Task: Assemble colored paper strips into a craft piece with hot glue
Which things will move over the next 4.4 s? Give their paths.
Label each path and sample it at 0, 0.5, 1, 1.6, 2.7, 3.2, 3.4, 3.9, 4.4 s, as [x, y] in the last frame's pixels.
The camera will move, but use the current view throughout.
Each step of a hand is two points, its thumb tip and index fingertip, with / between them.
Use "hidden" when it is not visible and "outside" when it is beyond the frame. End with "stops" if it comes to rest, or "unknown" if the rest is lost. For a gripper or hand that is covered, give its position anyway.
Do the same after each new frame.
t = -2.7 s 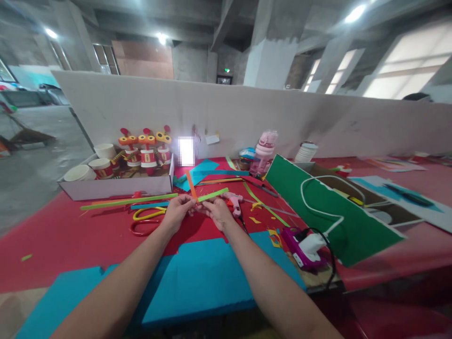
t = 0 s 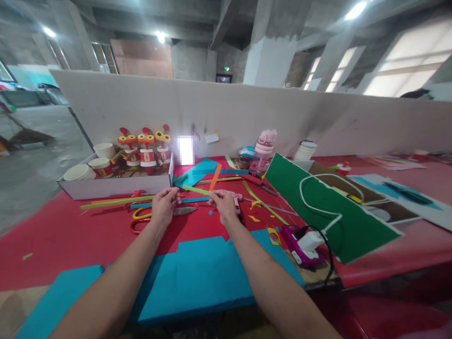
joined orange and green paper strips: [209, 192] [199, 197] stops
left hand: [180, 189]/[179, 191] [198, 200]/[196, 202] [198, 199]/[194, 203] [198, 200]/[194, 206] [198, 201]/[195, 204] [198, 200]/[198, 202] [199, 201]/[198, 201] [198, 199]/[196, 203] [197, 200]/[194, 204]
right hand: [209, 192]/[209, 194] [200, 198]/[204, 199] [198, 198]/[201, 201] [199, 199]/[200, 201] [199, 200]/[199, 200] [201, 196]/[202, 197] [202, 195]/[202, 196] [199, 198]/[198, 200] [198, 199]/[198, 201]

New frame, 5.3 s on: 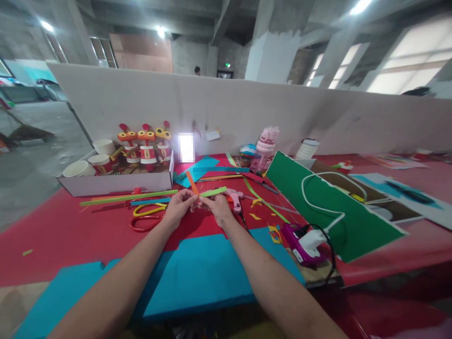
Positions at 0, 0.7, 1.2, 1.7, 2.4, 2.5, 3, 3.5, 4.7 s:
right hand: [199, 197]/[200, 197] [199, 197]/[199, 199] [201, 195]/[201, 198] [222, 181]/[220, 187] [201, 197]/[201, 197] [200, 197]/[201, 197] [200, 197]/[201, 198] [204, 192]/[205, 193] [204, 193]/[203, 195]

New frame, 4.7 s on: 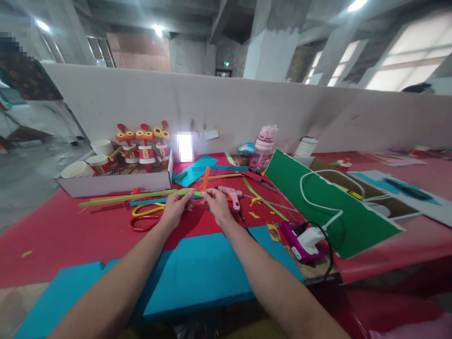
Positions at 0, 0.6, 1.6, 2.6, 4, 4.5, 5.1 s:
left hand: [194, 192]/[195, 197] [187, 188]/[186, 191] [196, 195]/[196, 200] [195, 196]/[191, 200] [197, 199]/[195, 201] [198, 198]/[198, 196] [196, 196]/[194, 198]
right hand: [202, 192]/[202, 194] [205, 190]/[205, 192] [198, 194]/[200, 197] [221, 181]/[221, 184] [197, 196]/[199, 196] [200, 193]/[201, 194] [198, 195]/[199, 198]

